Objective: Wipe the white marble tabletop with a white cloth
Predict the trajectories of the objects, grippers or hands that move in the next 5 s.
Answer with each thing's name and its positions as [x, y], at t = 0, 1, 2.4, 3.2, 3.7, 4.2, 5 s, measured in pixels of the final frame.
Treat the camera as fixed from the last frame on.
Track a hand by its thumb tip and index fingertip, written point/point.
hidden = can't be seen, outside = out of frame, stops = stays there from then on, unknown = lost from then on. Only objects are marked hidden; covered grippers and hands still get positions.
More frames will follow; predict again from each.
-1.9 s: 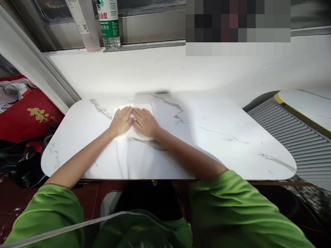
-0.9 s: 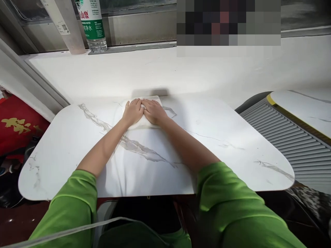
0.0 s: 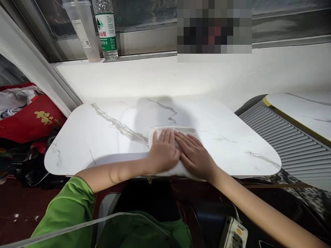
white folded cloth: [176, 152] [179, 108] [158, 121] [153, 116] [146, 141] [138, 141] [132, 116]
left hand: [177, 147]/[172, 132] [180, 103]/[179, 98] [155, 116]/[156, 109] [150, 114]/[151, 106] [143, 137]/[145, 126] [134, 137]/[136, 127] [129, 114]/[131, 107]
right hand: [178, 150]/[170, 136] [184, 104]/[177, 99] [160, 117]/[156, 112] [154, 114]/[150, 109] [147, 137]/[144, 129] [138, 137]/[135, 129] [132, 115]/[130, 110]

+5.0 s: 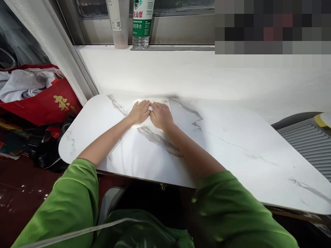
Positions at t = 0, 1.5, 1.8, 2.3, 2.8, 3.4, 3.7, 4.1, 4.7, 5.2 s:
white folded cloth: [151, 112] [136, 103] [132, 112] [92, 146] [91, 125] [115, 107] [119, 119] [128, 157] [139, 112] [144, 107]
left hand: [148, 110]/[151, 103] [134, 100]/[138, 95] [130, 109]/[134, 102] [90, 143]/[97, 130] [89, 121]/[94, 113] [113, 104]/[117, 98] [117, 117]/[120, 109] [126, 154]/[129, 139] [138, 109]/[140, 102] [142, 104]/[144, 98]
right hand: [152, 111]/[149, 106] [138, 101]/[135, 97] [134, 109]/[132, 104] [90, 146]/[94, 132] [90, 122]/[91, 116] [116, 104]/[116, 100] [120, 117]/[119, 110] [128, 156]/[126, 141] [142, 108]/[138, 106] [146, 104]/[143, 100]

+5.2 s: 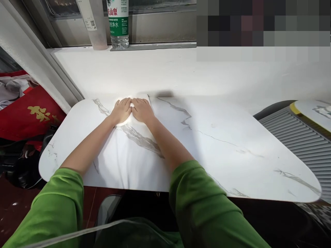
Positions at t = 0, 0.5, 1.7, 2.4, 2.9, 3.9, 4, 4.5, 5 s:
white folded cloth: [132, 110] [150, 158] [156, 110] [185, 173] [180, 121] [219, 165] [226, 169] [217, 141] [203, 111]
left hand: [130, 107]/[132, 100] [149, 152]/[149, 137] [154, 107]/[156, 101] [188, 171]/[185, 148] [181, 116]/[180, 108] [224, 162]/[216, 143] [234, 168]/[224, 147] [224, 138]/[218, 124] [205, 106]/[203, 99]
right hand: [134, 107]/[130, 103] [153, 153]/[147, 139] [159, 108]/[152, 104] [191, 173]/[181, 153] [183, 118]/[179, 108] [225, 162]/[215, 150] [237, 168]/[223, 156] [226, 138]/[216, 130] [209, 107]/[201, 102]

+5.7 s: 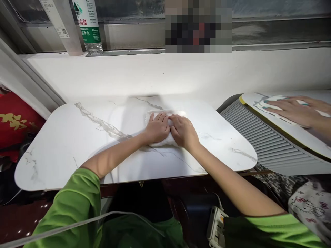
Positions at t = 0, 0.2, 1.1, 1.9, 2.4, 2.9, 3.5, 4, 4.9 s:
white folded cloth: [168, 129] [162, 145] [147, 108] [139, 143] [130, 133] [127, 108] [124, 130] [112, 158] [115, 111]
left hand: [168, 125]/[168, 117] [162, 140]/[162, 129] [144, 105]/[146, 100] [137, 140]/[139, 129] [127, 130]/[130, 122] [124, 105]/[127, 100] [123, 127]/[126, 119] [110, 157]/[112, 143] [113, 109]/[116, 103]
right hand: [172, 126]/[168, 118] [165, 141]/[161, 130] [148, 105]/[145, 102] [141, 140]/[139, 130] [133, 129]/[129, 123] [128, 105]/[125, 103] [126, 127]/[126, 118] [113, 156]/[111, 142] [117, 108]/[115, 105]

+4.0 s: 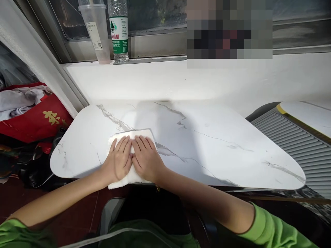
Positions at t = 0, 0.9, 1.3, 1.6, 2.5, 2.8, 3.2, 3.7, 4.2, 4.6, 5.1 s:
white folded cloth: [132, 157] [134, 113] [124, 136] [113, 157] [118, 115] [115, 122] [84, 155] [82, 143] [98, 119] [101, 119] [121, 152]
left hand: [131, 155]/[132, 142] [133, 111]/[136, 105] [122, 134]/[125, 124] [110, 153]/[116, 140] [117, 110]/[119, 105] [112, 118]/[116, 112] [82, 151]/[87, 139] [80, 139]/[86, 130] [95, 115]/[100, 110] [98, 117]/[103, 111] [119, 148]/[121, 137]
right hand: [134, 155]/[132, 142] [137, 110]/[134, 107] [124, 135]/[125, 125] [112, 155]/[114, 144] [119, 112]/[118, 107] [114, 120]/[115, 113] [83, 153]/[87, 139] [81, 140]/[84, 131] [96, 116]/[97, 112] [100, 117]/[101, 113] [122, 150]/[119, 140]

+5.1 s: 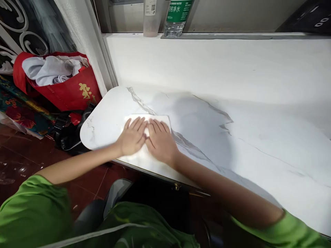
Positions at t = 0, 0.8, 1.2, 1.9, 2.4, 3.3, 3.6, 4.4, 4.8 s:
white folded cloth: [146, 138] [159, 107] [164, 102] [198, 161] [205, 119] [219, 132] [265, 178] [247, 119] [246, 112]
left hand: [146, 134]/[149, 123] [159, 103]/[162, 96] [163, 97]/[166, 92] [200, 157]/[202, 141] [205, 113]/[206, 105] [223, 127]/[221, 116] [283, 177]/[273, 156] [257, 114]/[255, 104] [256, 106]/[254, 98]
right hand: [148, 137]/[145, 126] [163, 104]/[159, 100] [167, 99]/[164, 95] [204, 160]/[197, 144] [210, 117]/[201, 109] [226, 130]/[219, 118] [284, 174]/[265, 158] [260, 113]/[251, 107] [257, 102]/[249, 99]

